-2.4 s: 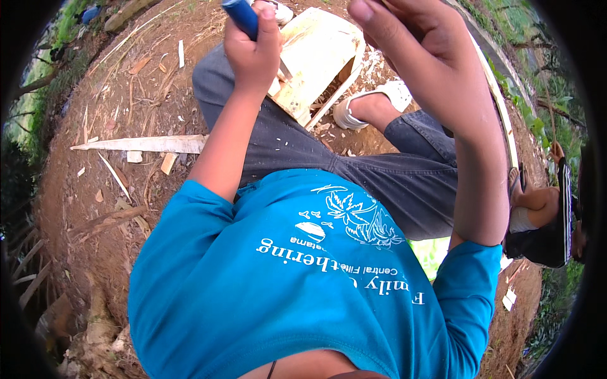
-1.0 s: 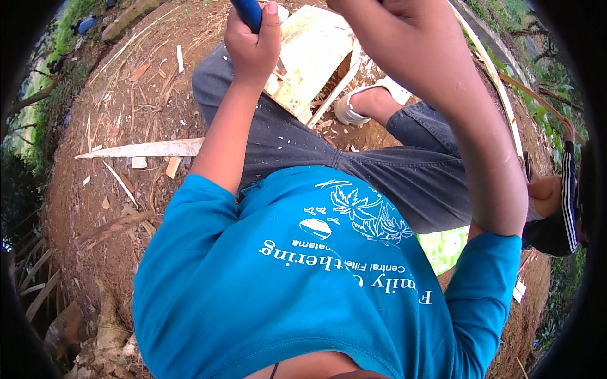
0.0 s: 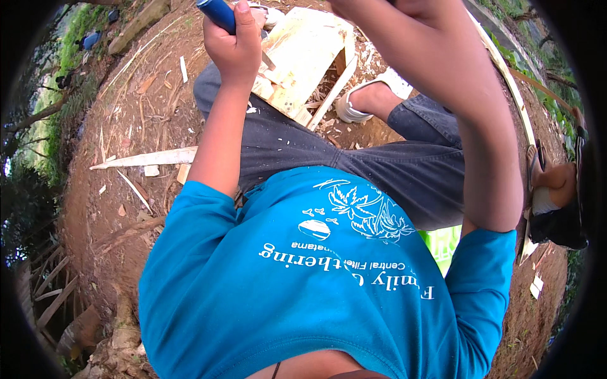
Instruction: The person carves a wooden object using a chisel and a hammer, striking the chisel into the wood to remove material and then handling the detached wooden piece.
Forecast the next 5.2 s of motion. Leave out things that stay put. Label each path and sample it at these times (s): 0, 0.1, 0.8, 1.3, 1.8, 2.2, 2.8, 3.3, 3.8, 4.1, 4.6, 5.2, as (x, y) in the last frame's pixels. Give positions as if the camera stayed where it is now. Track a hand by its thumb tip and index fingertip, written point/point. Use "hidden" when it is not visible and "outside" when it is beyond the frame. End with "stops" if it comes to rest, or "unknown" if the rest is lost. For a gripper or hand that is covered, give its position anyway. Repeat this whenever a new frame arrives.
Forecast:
blue-handled chisel: (230, 25) (230, 24) (240, 23) (230, 25) (224, 30) (240, 24) (238, 27) (246, 30) (238, 36) (244, 24) stops
wooden-handled hammer: hidden hidden hidden hidden (443, 98) (465, 122) hidden hidden outside (456, 86) (366, 27) outside
left hand: (244, 3)/(242, 20) (244, 4)/(240, 19) (250, 7)/(247, 13) (239, 11)/(238, 12) (242, 5)/(237, 24) (258, 4)/(248, 19) (259, 11)/(246, 8) (270, 17)/(251, 18) (265, 22)/(242, 24) (272, 10)/(251, 13) (277, 8)/(251, 6) (263, 16)/(246, 14)

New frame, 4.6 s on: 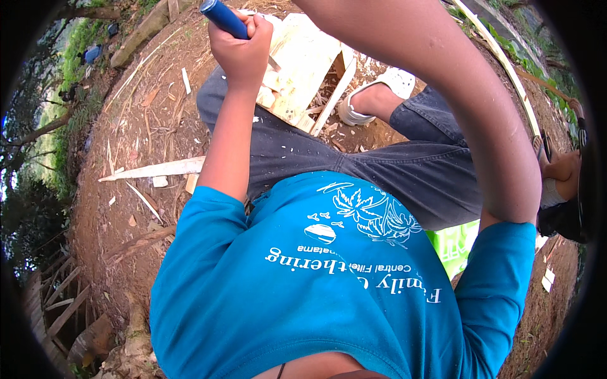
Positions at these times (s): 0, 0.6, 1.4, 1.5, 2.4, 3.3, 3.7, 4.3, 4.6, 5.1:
blue-handled chisel: (241, 32) (241, 34) (234, 35) (233, 32) (231, 30) (242, 25) (261, 25) (246, 27) stops
wooden-handled hammer: (348, 32) (250, 12) hidden hidden (467, 92) (450, 85) hidden hidden hidden hidden
left hand: (267, 18)/(242, 19) (255, 27)/(239, 26) (256, 16)/(236, 23) (256, 14)/(236, 23) (255, 13)/(233, 17) (264, 9)/(244, 15) (282, 12)/(261, 16) (270, 11)/(247, 13) (257, 9)/outside (255, 14)/(240, 11)
right hand: outside (271, 12)/(256, 7) outside outside outside outside outside outside outside outside

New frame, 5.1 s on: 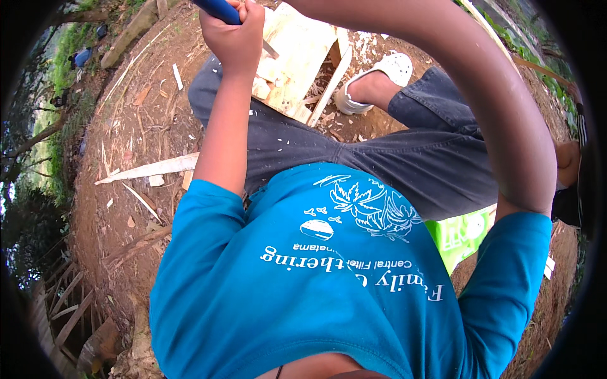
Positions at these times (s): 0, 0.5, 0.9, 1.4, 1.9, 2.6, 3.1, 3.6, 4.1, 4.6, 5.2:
blue-handled chisel: (234, 19) (234, 20) (232, 19) (226, 24) (230, 19) (236, 16) (239, 33) (226, 25) (244, 16) (232, 33) (233, 28)
wooden-handled hammer: hidden hidden hidden (418, 56) (449, 61) (327, 9) (244, 2) hidden hidden hidden hidden
left hand: (247, 4)/(232, 1) (246, 3)/(233, 5) (257, 2)/(235, 8) (254, 4)/(231, 8) (250, 1)/(230, 5) outside (255, 13)/(236, 19) (248, 3)/(225, 7) (258, 5)/(234, 4) (254, 11)/(233, 17) (240, 10)/(227, 13)

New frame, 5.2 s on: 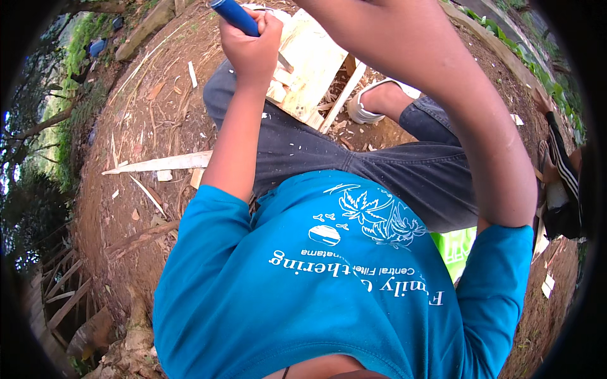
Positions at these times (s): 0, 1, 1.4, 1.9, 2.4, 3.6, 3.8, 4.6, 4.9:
blue-handled chisel: (252, 29) (246, 21) (259, 22) (257, 23) (237, 28) (262, 20) (259, 22) (254, 27) (262, 18)
wooden-handled hammer: hidden (463, 104) (456, 91) (434, 87) (448, 87) hidden hidden (454, 86) (460, 84)
left hand: (259, 13)/(247, 14) (268, 5)/(249, 10) (280, 7)/(261, 12) (270, 11)/(257, 3) (260, 13)/(240, 17) (284, 6)/(264, 9) (274, 9)/(260, 5) (274, 11)/(254, 17) (284, 2)/(263, 5)

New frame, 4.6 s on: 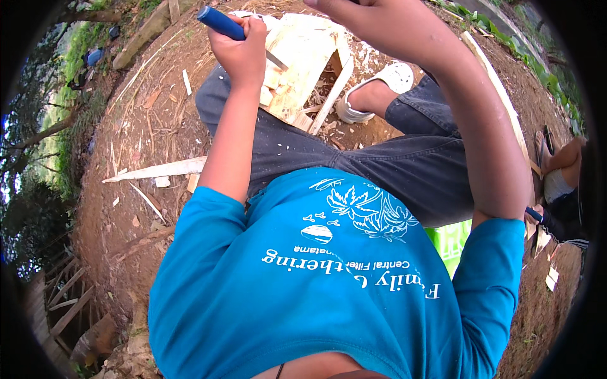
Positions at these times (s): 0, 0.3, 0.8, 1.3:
blue-handled chisel: (239, 34) (246, 24) stops
left hand: (257, 17)/(238, 24) (266, 8)/(247, 12) (255, 8)/(245, 2) (264, 13)/(247, 15)

